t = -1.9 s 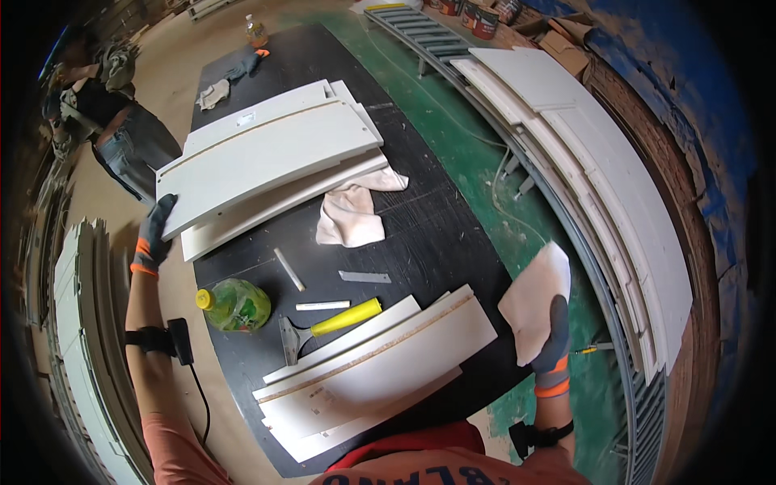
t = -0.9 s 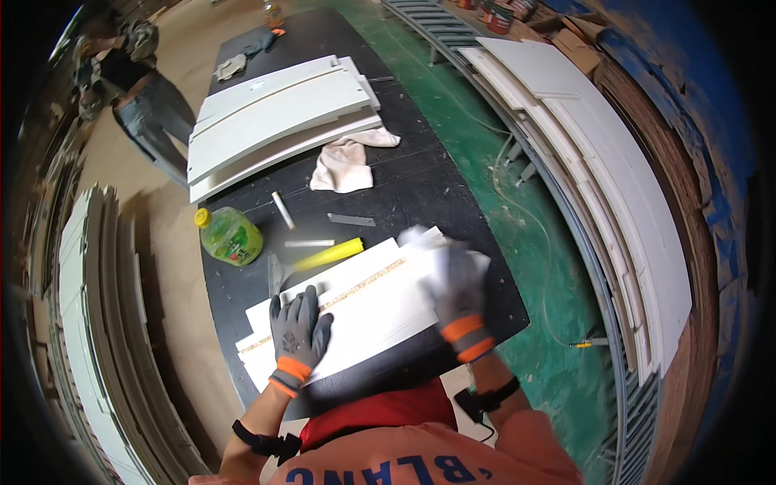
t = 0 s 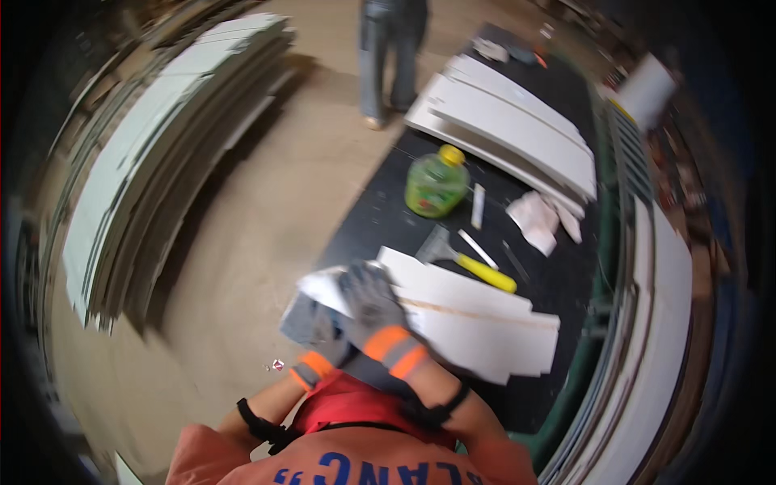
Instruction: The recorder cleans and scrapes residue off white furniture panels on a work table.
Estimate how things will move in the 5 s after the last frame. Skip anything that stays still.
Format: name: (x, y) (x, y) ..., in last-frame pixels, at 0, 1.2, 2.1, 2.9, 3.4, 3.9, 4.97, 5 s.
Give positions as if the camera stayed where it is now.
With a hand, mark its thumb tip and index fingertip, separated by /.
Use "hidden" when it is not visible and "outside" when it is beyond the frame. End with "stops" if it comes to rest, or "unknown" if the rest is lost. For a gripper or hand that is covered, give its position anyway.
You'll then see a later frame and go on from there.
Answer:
white wiping cloth: (325, 287) (343, 362) (513, 339) (334, 343) (320, 345) (394, 349) (567, 319) (567, 317)
left hand: (353, 330)/(329, 302) (358, 330)/(333, 297) (382, 296)/(382, 275) (368, 280)/(377, 269) (366, 279)/(373, 271) (368, 277)/(358, 279) (346, 276)/(348, 273) (346, 276)/(348, 273)
right hand: (348, 313)/(354, 277) (367, 383)/(356, 349) (499, 358)/(529, 337) (358, 365)/(347, 332) (344, 359)/(333, 321) (412, 372)/(422, 333) (569, 333)/(555, 333) (569, 331)/(553, 332)

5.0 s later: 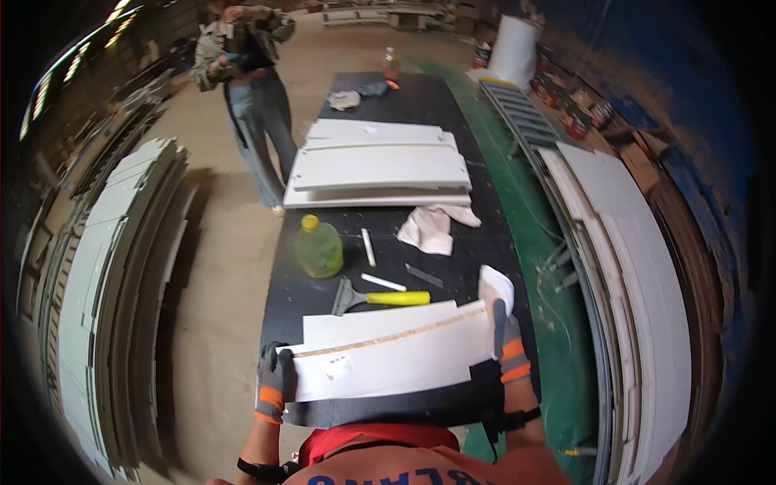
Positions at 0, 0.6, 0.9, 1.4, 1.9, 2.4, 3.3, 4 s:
white wiping cloth: (496, 291) (513, 307) (544, 328) (521, 330) (492, 332) (458, 332) (443, 312) (462, 301)
left hand: (284, 354)/(286, 351) (250, 362)/(268, 361) (249, 372)/(272, 369) (544, 455)/(617, 412) outside/(639, 423) (333, 385)/(343, 358) (345, 379)/(333, 349) (343, 380)/(332, 348)
right hand: (501, 302)/(494, 310) (533, 312)/(529, 287) (560, 333)/(551, 312) (423, 349)/(436, 314) (430, 342)/(440, 319) (451, 329)/(451, 314) (419, 333)/(448, 316) (432, 330)/(463, 309)

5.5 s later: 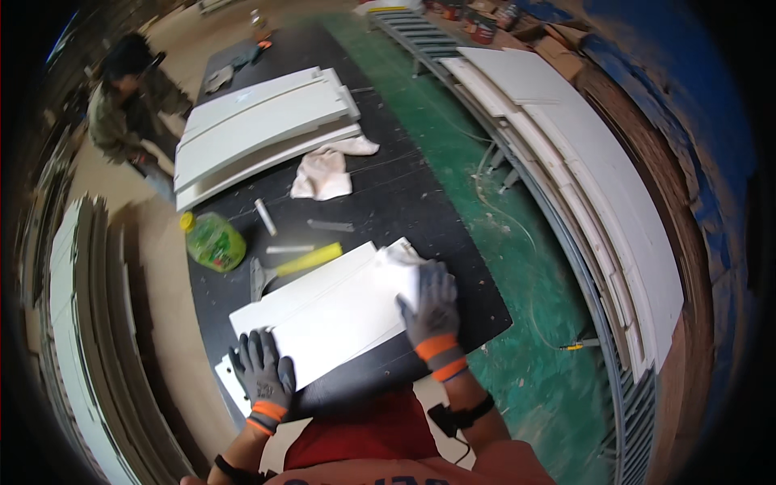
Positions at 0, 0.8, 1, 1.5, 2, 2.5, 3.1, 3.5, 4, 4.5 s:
white wiping cloth: (403, 273) (227, 379) (232, 396) (249, 418) (309, 317) (393, 276) (279, 356) (379, 248) (474, 232) (492, 266)
long white grooved panel: (330, 327) (330, 327) (330, 327) (330, 327) (330, 327) (331, 331) (339, 321) (304, 345) (249, 260) (243, 137)
left hand: (286, 363)/(264, 334) (273, 408)/(273, 397) (284, 412)/(279, 398) (283, 404)/(290, 390) (242, 410)/(251, 397) (246, 374)/(254, 381) (245, 363)/(250, 366) (232, 387)/(251, 371) (171, 375)/(166, 360) (163, 183)/(166, 175)
right hand: (393, 304)/(420, 273) (250, 390)/(230, 360) (257, 398)/(229, 374) (272, 416)/(244, 395) (336, 358)/(316, 346) (385, 305)/(395, 268) (306, 363)/(281, 333) (398, 275)/(408, 239) (476, 237)/(472, 222) (481, 295)/(495, 268)

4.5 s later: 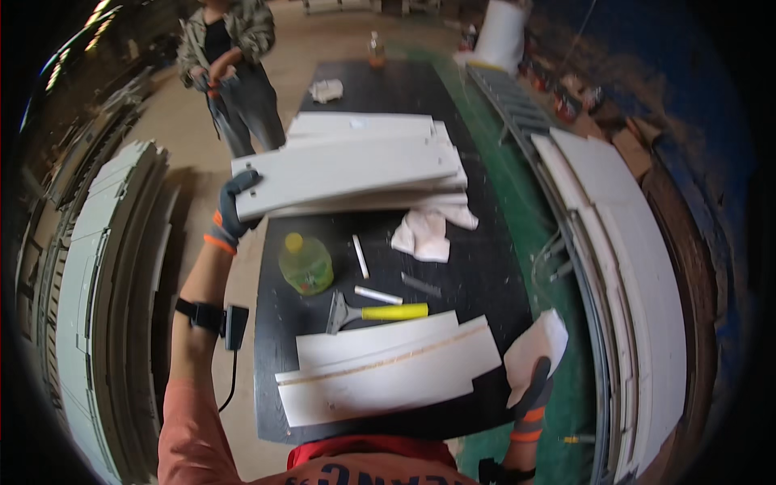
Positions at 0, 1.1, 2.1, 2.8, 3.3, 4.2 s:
white wiping cloth: (536, 352) (386, 292) (425, 315) (373, 392) (400, 373) (349, 354)
green bottle with yellow cap: (306, 264) (331, 282) (292, 261) stops
left hand: (256, 186)/(260, 179) (326, 292)/(325, 263) (303, 272)/(289, 248) (349, 386)/(332, 353) (347, 383)/(330, 350) (300, 397)/(288, 378)
right hand: (520, 374)/(538, 354) (391, 293)/(379, 280) (446, 316)/(427, 302) (386, 406)/(400, 373) (409, 384)/(429, 355) (342, 374)/(358, 340)

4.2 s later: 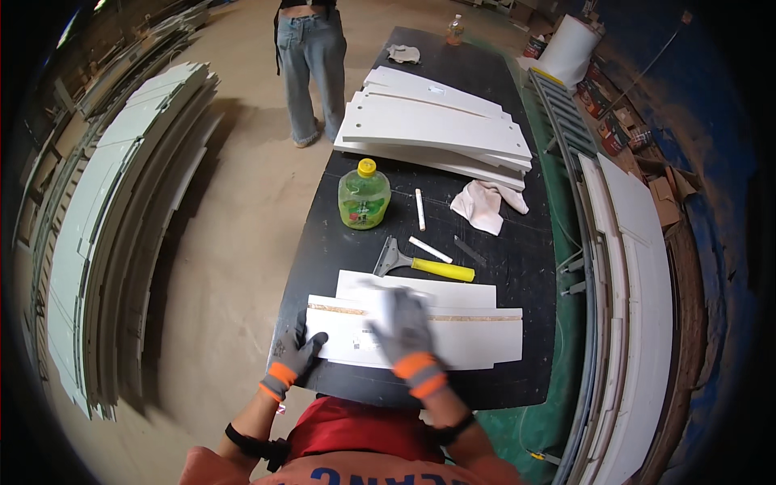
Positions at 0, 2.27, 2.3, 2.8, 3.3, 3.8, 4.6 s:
white wiping cloth: (388, 303) (312, 347) (318, 351) (496, 331) (532, 303) (553, 305) (283, 358)
long white grooved panel: (415, 335) (415, 335) (415, 335) (409, 323) (413, 333) (421, 316) (407, 334)
left hand: (326, 337)/(315, 315) (285, 337)/(313, 321) (282, 336)/(312, 321) (308, 339)/(317, 329) (322, 337)/(319, 329) (309, 315)/(310, 303) (272, 328)/(302, 328)
right hand: (375, 323)/(400, 292) (334, 366)/(313, 333) (341, 368)/(319, 337) (475, 350)/(500, 328) (515, 317)/(535, 311) (569, 315)/(554, 294) (305, 367)/(288, 343)

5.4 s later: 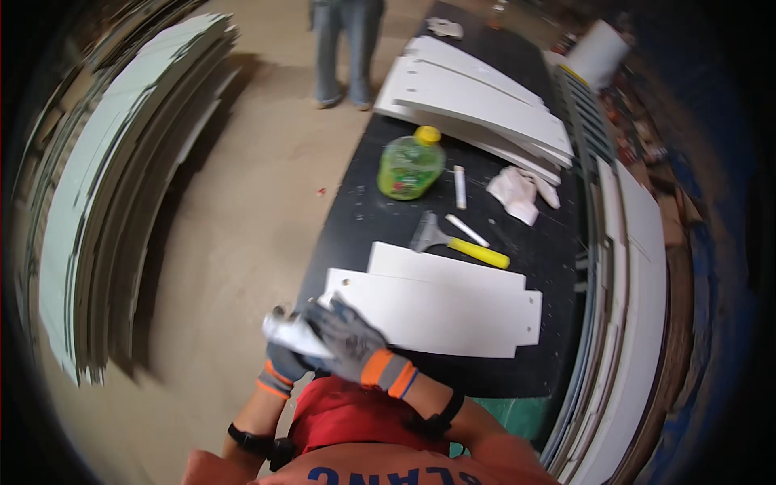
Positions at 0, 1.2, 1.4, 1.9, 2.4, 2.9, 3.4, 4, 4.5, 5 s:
white wiping cloth: (297, 335) (488, 323) (530, 315) (585, 322) (578, 324) (412, 332) (481, 330) (440, 301) (324, 289) (369, 265)
long white grooved panel: (433, 315) (429, 313) (434, 311) (501, 132) (482, 103) (482, 95) stops
short white rectangular panel: (446, 267) (446, 267) (446, 267) (446, 267) (446, 267) (446, 267) (446, 267) (427, 345) (420, 348) (408, 341)
left hand: (289, 315)/(314, 308) (313, 302)/(323, 305) (322, 330)/(331, 316) (350, 149)/(359, 143) (379, 56)/(366, 55) (403, 275)/(416, 253) (433, 309)/(435, 276) (407, 331)/(410, 299) (366, 396)/(380, 374) (307, 376)/(342, 371)
right hand: (322, 352)/(310, 315) (451, 344)/(470, 320) (520, 325)/(521, 324) (598, 332)/(589, 311) (593, 333)/(584, 315) (429, 349)/(444, 312) (465, 348)/(495, 327) (437, 322)/(467, 296) (332, 324)/(333, 293) (363, 312)/(369, 293)

